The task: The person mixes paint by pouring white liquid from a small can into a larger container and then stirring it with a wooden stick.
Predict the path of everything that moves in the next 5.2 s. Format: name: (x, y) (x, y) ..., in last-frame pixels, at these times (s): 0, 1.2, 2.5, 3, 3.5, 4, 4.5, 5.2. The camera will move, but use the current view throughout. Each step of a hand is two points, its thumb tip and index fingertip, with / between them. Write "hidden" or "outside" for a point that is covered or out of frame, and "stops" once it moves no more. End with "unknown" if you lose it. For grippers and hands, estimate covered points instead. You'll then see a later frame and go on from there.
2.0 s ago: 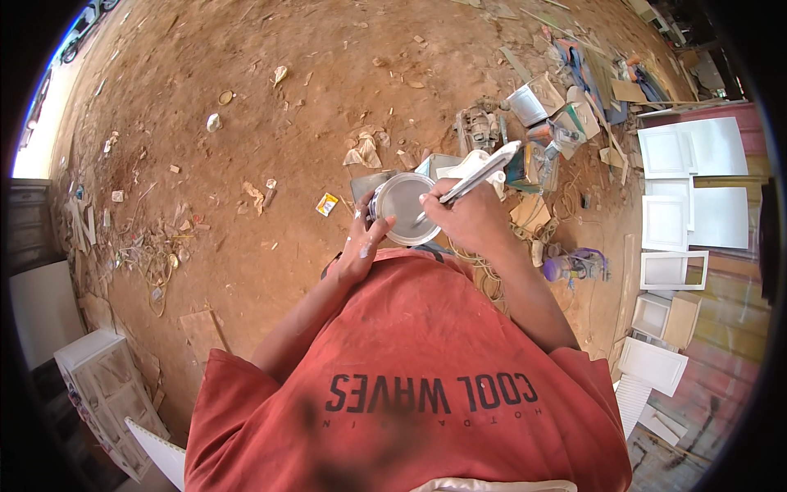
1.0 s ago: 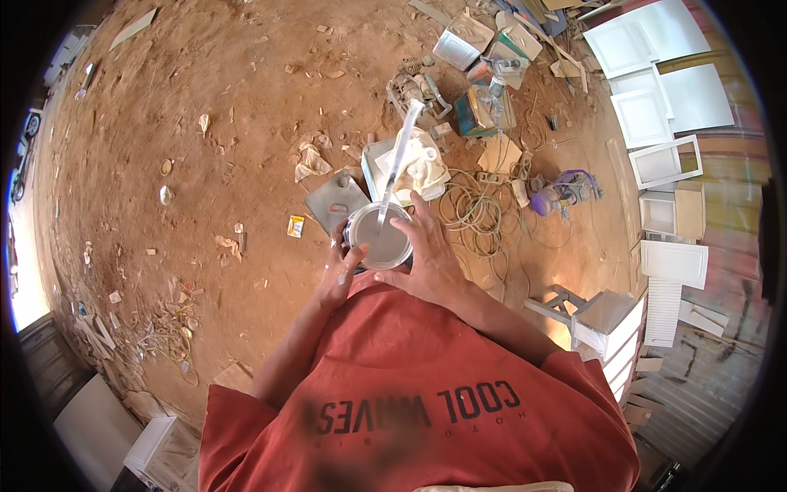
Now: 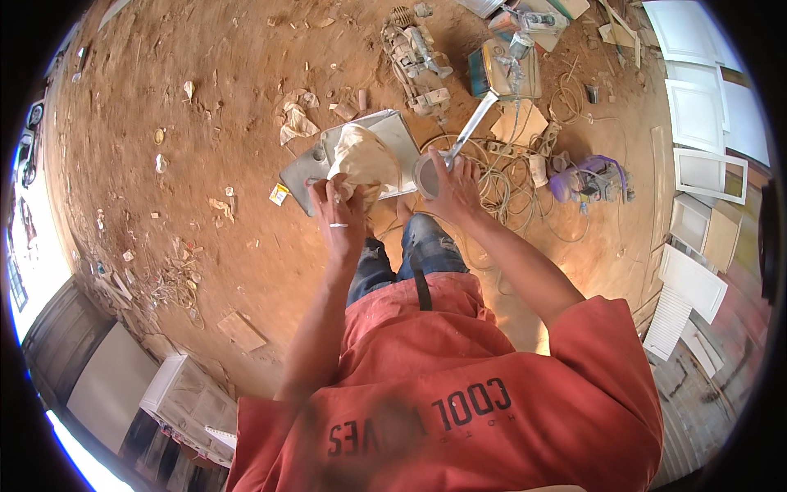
small paint can: (434, 176) (401, 156) (392, 156) (392, 156) (400, 160) (393, 159) (395, 156) (440, 188)
long flat stirring stick: (470, 128) (397, 106) (383, 116) (383, 116) (389, 114) (384, 110) (389, 110) (495, 151)
cream straining cloth: (364, 160) (342, 171) (329, 161) (352, 167) (355, 175) (350, 171) (349, 176) (353, 148)
left hand: (358, 192)/(342, 175) (357, 196)/(339, 177) (370, 191)/(350, 162) (366, 195)/(339, 166) (362, 218)/(317, 180) (340, 212)/(344, 181) (338, 185)/(337, 172) (341, 148)/(344, 133)
right hand: (426, 197)/(433, 147) (396, 186)/(390, 134) (350, 200)/(337, 192) (421, 198)/(425, 184) (397, 186)/(411, 170) (405, 186)/(392, 147) (396, 183)/(382, 136) (450, 204)/(468, 153)

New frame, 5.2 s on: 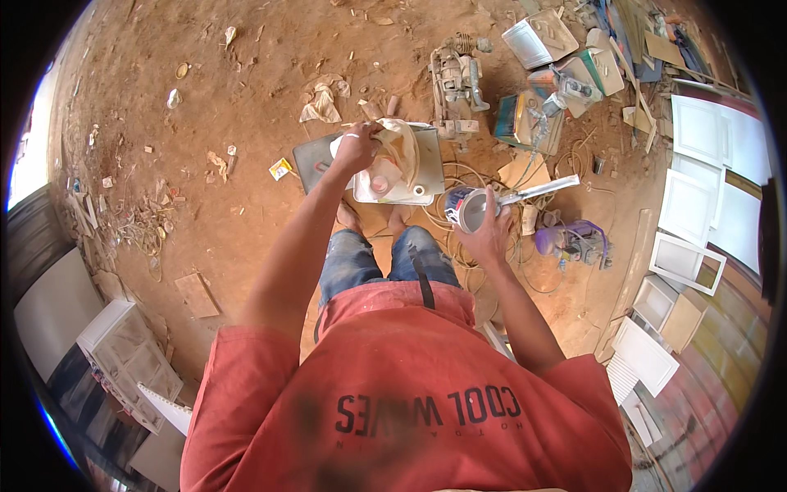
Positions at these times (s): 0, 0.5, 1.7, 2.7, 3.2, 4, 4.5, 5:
small paint can: (470, 209) (470, 230) (407, 216) (403, 209) (406, 207) (406, 210) stops
long flat stirring stick: (534, 192) (538, 209) (408, 126) (382, 120) (379, 119) stops
cream straining cloth: (396, 148) (394, 139) (365, 141) stops
left hand: (380, 144)/(386, 132) (389, 132)/(386, 142) (398, 213)/(424, 208) (410, 207)/(437, 208) (409, 205)/(441, 207) (413, 204)/(444, 209) (413, 208)/(443, 210) (416, 210)/(445, 212)
right hand: (462, 227)/(494, 186) (454, 254)/(488, 209) (420, 241)/(426, 163) (417, 236)/(423, 163) (420, 235)/(428, 166) stops

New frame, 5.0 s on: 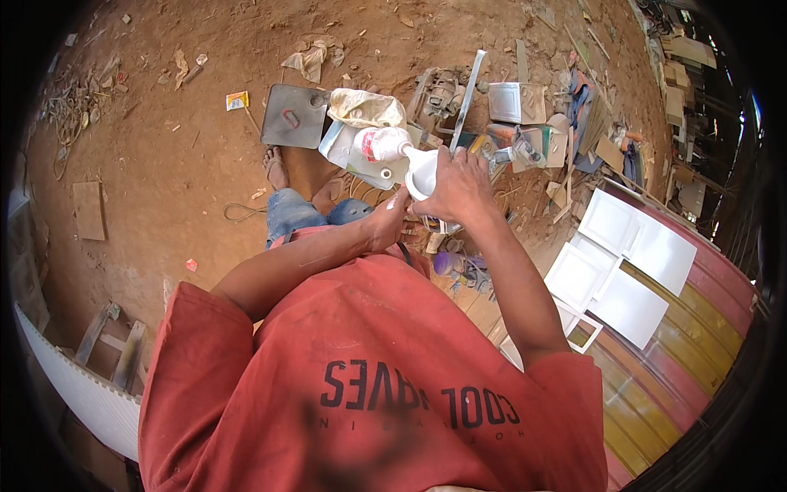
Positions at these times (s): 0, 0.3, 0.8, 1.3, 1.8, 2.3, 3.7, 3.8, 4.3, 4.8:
long flat stirring stick: (467, 100) (467, 100) (468, 99) (466, 98) (465, 97) (464, 96) (453, 92) (452, 92) stops

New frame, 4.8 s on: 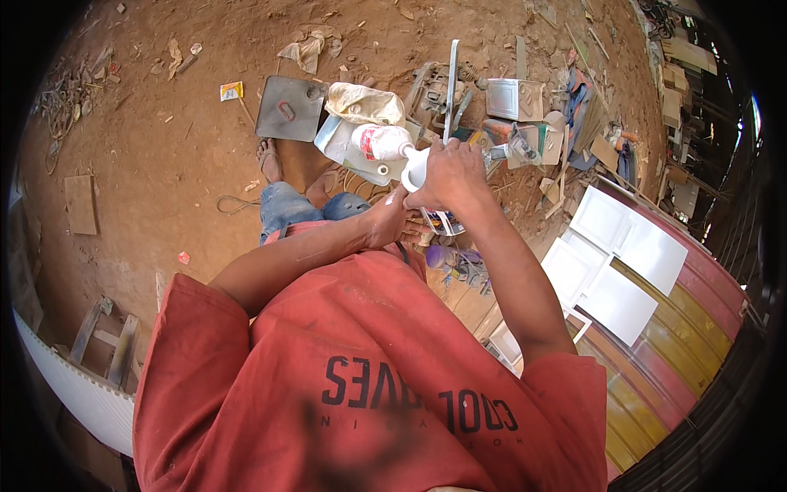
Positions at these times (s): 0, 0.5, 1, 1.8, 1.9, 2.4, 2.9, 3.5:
long flat stirring stick: (450, 92) (448, 92) (447, 90) (442, 89) (442, 89) (439, 87) stops

